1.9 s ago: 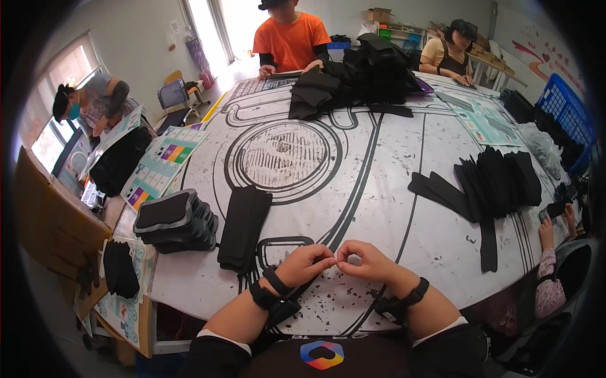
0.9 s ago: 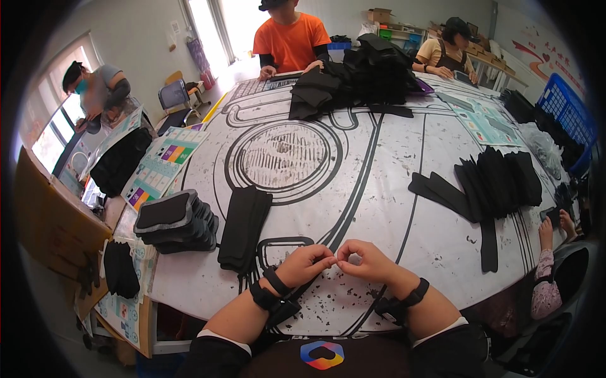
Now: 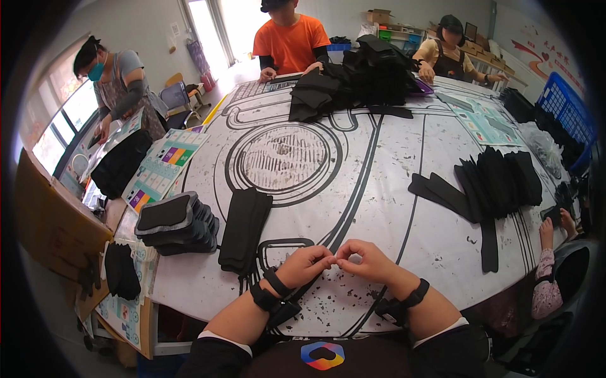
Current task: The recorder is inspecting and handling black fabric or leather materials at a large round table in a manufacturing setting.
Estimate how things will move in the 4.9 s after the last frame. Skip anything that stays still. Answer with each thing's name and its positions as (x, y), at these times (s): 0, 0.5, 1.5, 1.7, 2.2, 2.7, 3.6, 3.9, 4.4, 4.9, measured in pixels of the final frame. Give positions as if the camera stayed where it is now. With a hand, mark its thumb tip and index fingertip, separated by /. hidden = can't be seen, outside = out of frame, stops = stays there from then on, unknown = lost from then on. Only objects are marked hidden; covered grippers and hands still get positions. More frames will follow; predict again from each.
left hand: (332, 261)/(331, 263) (333, 262)/(331, 264) (332, 260)/(332, 263) (333, 260)/(332, 263) (333, 261)/(332, 264) (333, 262)/(333, 263) (287, 227)/(274, 198) (324, 259)/(322, 222) (301, 244)/(302, 246) (286, 227)/(290, 248)
right hand: (338, 263)/(338, 259) (338, 265)/(339, 261) (338, 263)/(337, 258) (337, 263)/(337, 260) (338, 264)/(337, 259) (338, 264)/(339, 261) (363, 250)/(382, 211) (347, 261)/(346, 225) (371, 236)/(370, 224) (376, 241)/(369, 220)

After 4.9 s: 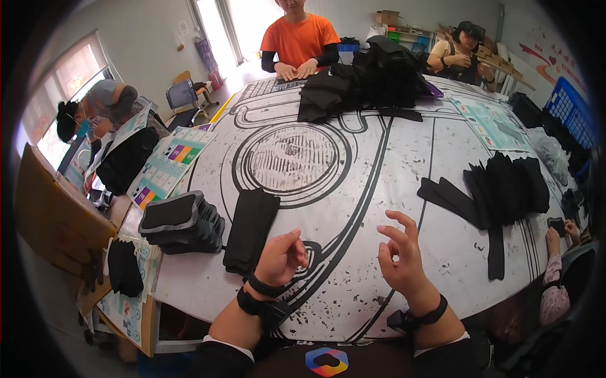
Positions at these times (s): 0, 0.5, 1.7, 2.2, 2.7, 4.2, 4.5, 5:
left hand: (293, 229)/(296, 250) (309, 236)/(313, 254) (316, 240)/(318, 258) (317, 241)/(319, 258) (317, 241)/(319, 258) (290, 149)/(272, 117) (280, 163)/(233, 122) (288, 251)/(196, 211)
right hand: (384, 246)/(378, 225) (365, 257)/(362, 253) (362, 259)/(361, 256) (362, 259)/(361, 256) (362, 260)/(361, 257) (361, 258)/(359, 255) (361, 258)/(359, 255) (368, 251)/(381, 226)

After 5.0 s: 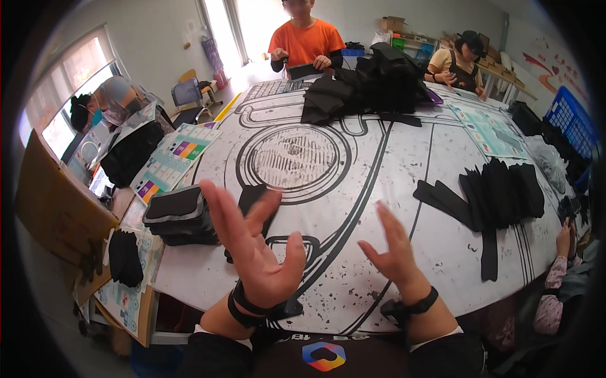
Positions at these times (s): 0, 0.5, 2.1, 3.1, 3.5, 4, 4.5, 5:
left hand: (289, 237)/(209, 195) (272, 237)/(291, 295) (292, 235)/(299, 206) (294, 217)/(292, 254) (318, 240)/(320, 245) (317, 243)/(320, 243) (318, 258)/(333, 231) (316, 246)/(325, 239)
right hand: (364, 246)/(377, 222) (412, 231)/(406, 259) (381, 246)/(370, 221) (382, 233)/(388, 247) (362, 255)/(359, 243) (362, 256)/(359, 245) (353, 269)/(345, 236) (361, 259)/(355, 243)

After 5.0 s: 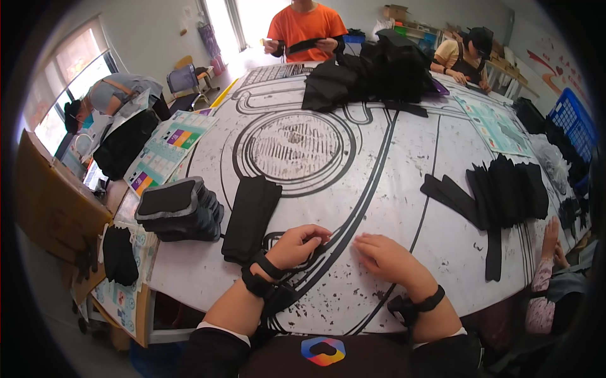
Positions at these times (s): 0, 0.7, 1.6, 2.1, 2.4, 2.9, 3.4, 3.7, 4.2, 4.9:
left hand: (319, 242)/(328, 234) (314, 235)/(320, 231) (317, 239)/(320, 232) (309, 238)/(319, 230) (313, 237)/(319, 223) stops
right hand: (366, 256)/(359, 239) (363, 260)/(357, 247) (363, 261)/(357, 247) (366, 248)/(379, 206) (369, 247)/(378, 211) (363, 263)/(359, 240) stops

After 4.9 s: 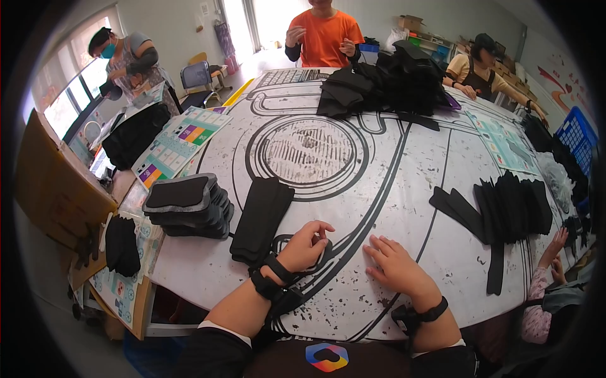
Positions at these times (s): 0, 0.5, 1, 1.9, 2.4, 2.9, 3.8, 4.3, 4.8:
left hand: (325, 243)/(332, 232) (324, 245)/(332, 230) (323, 246)/(330, 233) (319, 245)/(331, 231) (321, 246)/(331, 232) (326, 247)/(332, 231) (323, 247)/(330, 233) (319, 231)/(320, 239) (278, 201)/(281, 218)

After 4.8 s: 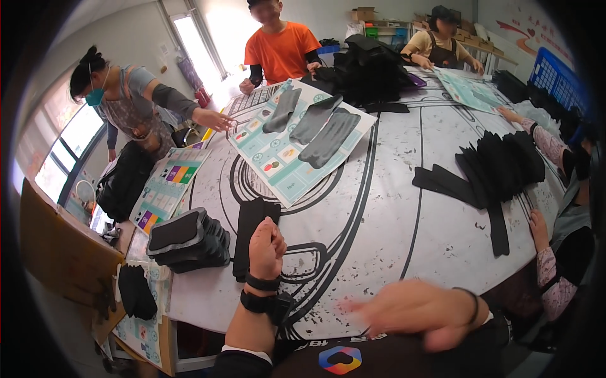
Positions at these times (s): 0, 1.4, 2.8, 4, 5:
grey glue-coated fabric pieces: (330, 139) (330, 139) (330, 139) (340, 147) (350, 264)
left hand: (266, 219)/(271, 234) (302, 222)/(301, 238) (330, 182)/(323, 159) (331, 181)/(331, 170) (323, 310)/(329, 308)
right hand: (436, 345)/(379, 307) (391, 222)/(375, 216) (383, 225)/(381, 235) (380, 229)/(381, 236) (392, 199)/(387, 197)

